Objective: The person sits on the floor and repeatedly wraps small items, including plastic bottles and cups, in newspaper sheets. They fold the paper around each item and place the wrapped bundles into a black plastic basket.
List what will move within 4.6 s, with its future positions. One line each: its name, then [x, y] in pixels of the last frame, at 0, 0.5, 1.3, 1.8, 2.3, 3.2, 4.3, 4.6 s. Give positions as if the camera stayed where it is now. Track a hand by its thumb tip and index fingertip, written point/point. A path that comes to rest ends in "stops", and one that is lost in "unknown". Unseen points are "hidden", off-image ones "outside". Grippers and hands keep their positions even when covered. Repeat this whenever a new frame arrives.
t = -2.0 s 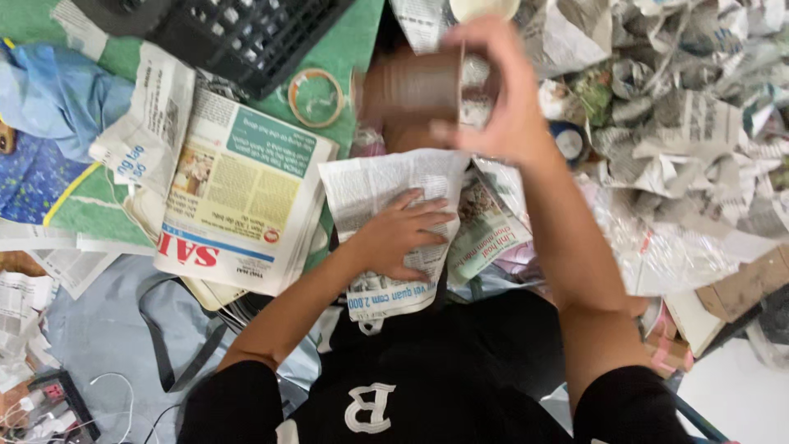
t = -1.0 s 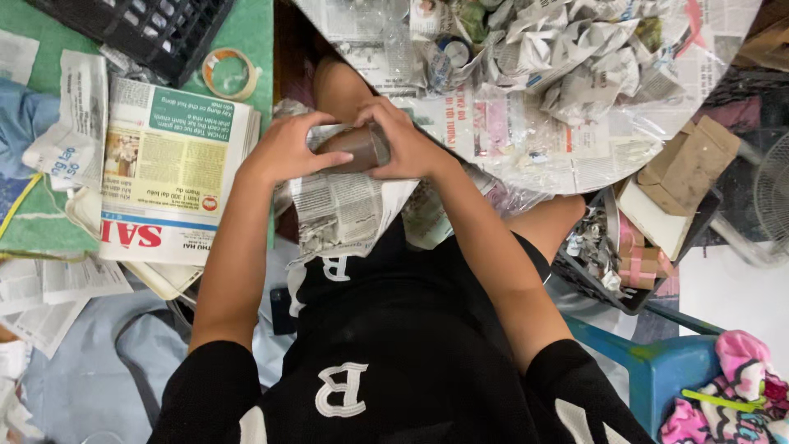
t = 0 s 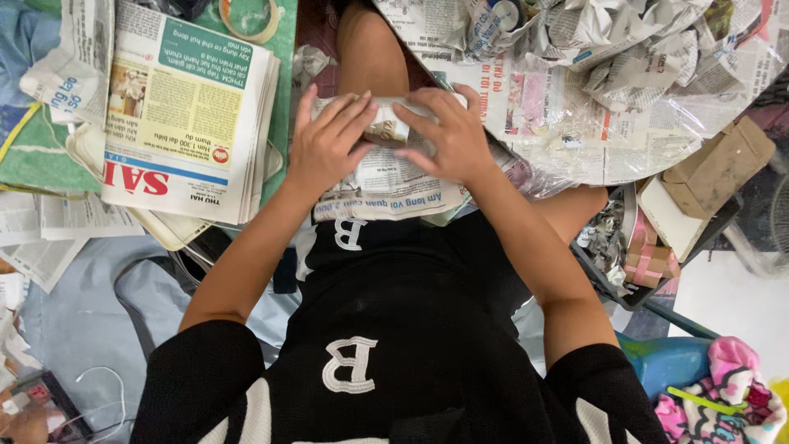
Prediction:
newspaper sheet with blue headline: [387, 173] [386, 174] [368, 155] [372, 169] [367, 191] [395, 185] outside outside
left hand: [374, 147]/[372, 104] [369, 150]/[366, 146] [349, 146]/[361, 105] [361, 195]/[368, 172] [359, 216]/[358, 176] [368, 169]/[366, 151] outside unknown
right hand: [398, 153]/[398, 111] [396, 158]/[378, 105] [381, 161]/[373, 105] [385, 198]/[377, 167] [390, 228]/[391, 194] [427, 207]/[437, 195] [599, 102]/[616, 66] [573, 103]/[580, 79]

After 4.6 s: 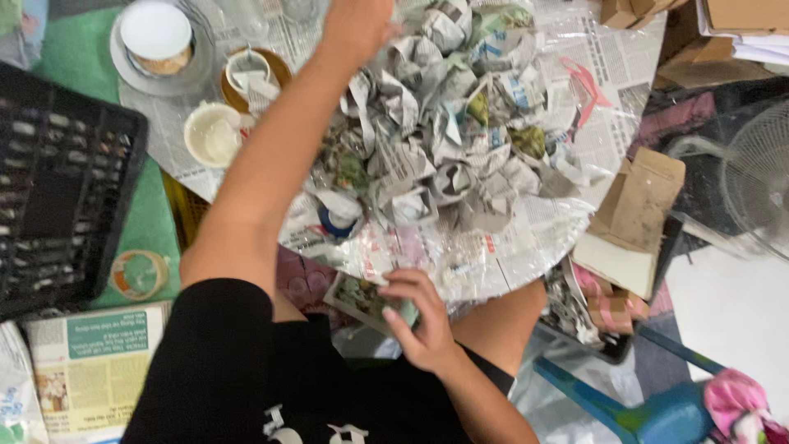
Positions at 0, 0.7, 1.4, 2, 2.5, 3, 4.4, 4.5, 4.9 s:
newspaper sheet with blue headline: [384, 119] [421, 56] hidden hidden hidden hidden hidden hidden hidden
newspaper sheet with red masthead and green panel: hidden hidden hidden outside outside outside [324, 397] [327, 394] [348, 407]
right hand: [388, 311]/[385, 292] [362, 304]/[356, 281] [251, 396]/[247, 346] outside/[151, 408] [189, 440]/[166, 399] [210, 430]/[190, 399] [345, 401]/[341, 392] [356, 390]/[354, 382] [394, 347]/[388, 340]

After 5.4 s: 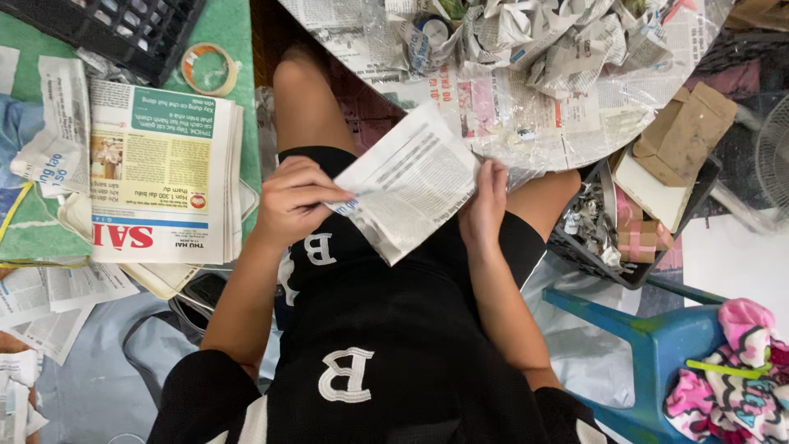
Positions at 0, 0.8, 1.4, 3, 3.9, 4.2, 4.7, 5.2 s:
newspaper sheet with red masthead and green panel: [407, 183] [358, 150] [317, 180] [315, 172] [333, 187] [334, 178] [331, 182] [336, 184]
left hand: [335, 198]/[343, 195] [394, 221]/[372, 201] [291, 155]/[281, 134] [380, 192]/[367, 146] [298, 110]/[290, 92] [310, 114]/[297, 85] [318, 136]/[305, 105] [313, 137]/[312, 115]
right hand: [491, 161]/[484, 155] [393, 206]/[393, 192] [388, 187]/[392, 181] unknown

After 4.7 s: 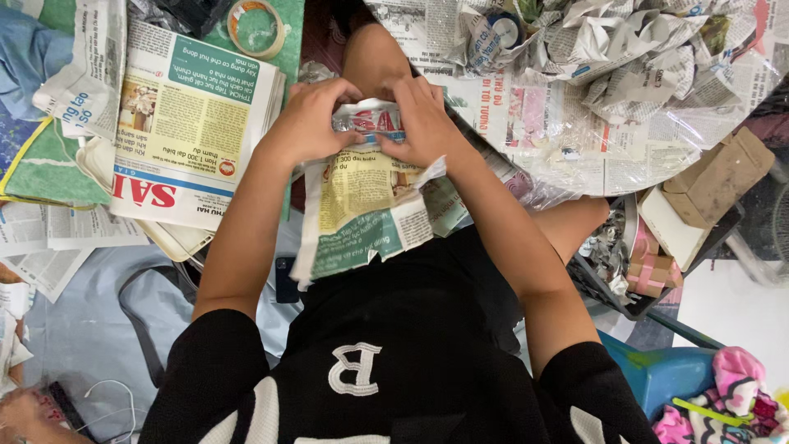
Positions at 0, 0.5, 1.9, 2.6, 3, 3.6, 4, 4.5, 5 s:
newspaper sheet with red masthead and green panel: [366, 191] [372, 194] [368, 202] [372, 232] [370, 195] [372, 206] [383, 219] [363, 206] [481, 144]
left hand: [363, 142]/[355, 107] [357, 142]/[361, 120] [350, 173]/[355, 154] [359, 218]/[373, 204] [346, 197]/[362, 186] [352, 226]/[363, 206] [352, 242]/[360, 230] [357, 224]/[342, 207] [478, 166]/[474, 149]
right hand: [381, 140]/[384, 97] [381, 150]/[377, 120] [381, 171]/[382, 155] [395, 216]/[377, 196] [390, 199]/[379, 176] [390, 222]/[385, 198] [403, 223]/[408, 211] [413, 212]/[406, 200] [497, 177]/[498, 159]

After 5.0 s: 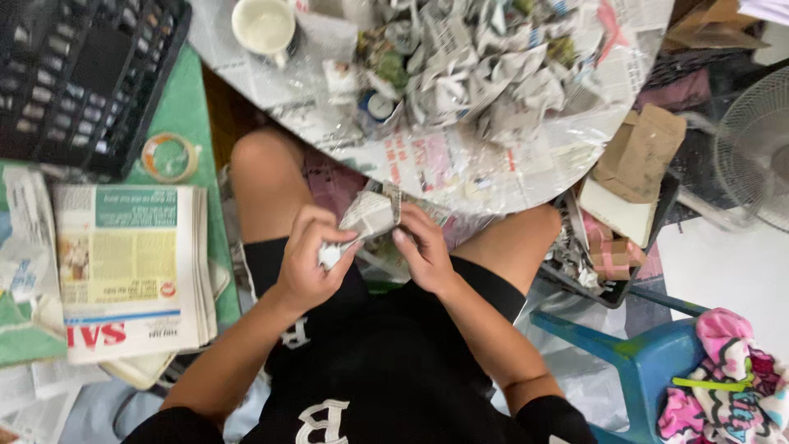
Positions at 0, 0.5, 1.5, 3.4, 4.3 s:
newspaper sheet with red masthead and green panel: [364, 220] outside outside hidden hidden
newspaper sheet with light blue patch and photo: hidden hidden hidden outside [356, 266]
left hand: [360, 243]/[347, 233] outside [425, 13]/outside outside [338, 266]/[348, 254]
right hand: [398, 236]/[394, 221] [452, 210]/[466, 178] [402, 199]/[402, 173] [263, 269]/[247, 246] [370, 282]/[394, 275]

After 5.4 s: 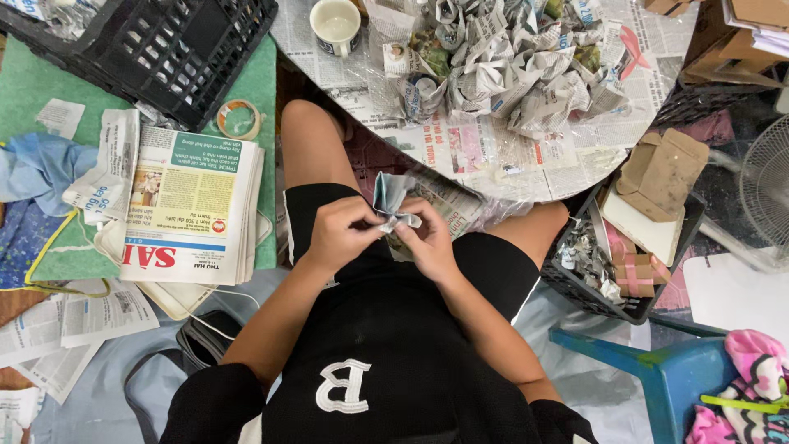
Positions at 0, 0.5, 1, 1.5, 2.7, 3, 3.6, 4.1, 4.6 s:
newspaper sheet with light blue patch and photo: [392, 203] [389, 188] [401, 215] [360, 198] [347, 221] [297, 225] [289, 178] [307, 176] [315, 174]
left hand: [388, 225]/[374, 221] [359, 200]/[340, 202] [382, 229]/[382, 221] [302, 181]/[313, 183] [322, 201]/[337, 193] [276, 193]/[311, 169] [259, 143]/[237, 114] [359, 177]/[346, 134] [369, 171]/[351, 138]
right hand: [396, 226]/[399, 217] [419, 206]/[415, 202] [415, 237]/[428, 235] [436, 204]/[436, 206] [367, 223]/[391, 159] [347, 190]/[344, 158] [342, 166]/[347, 168] [333, 79]/[324, 61] outside

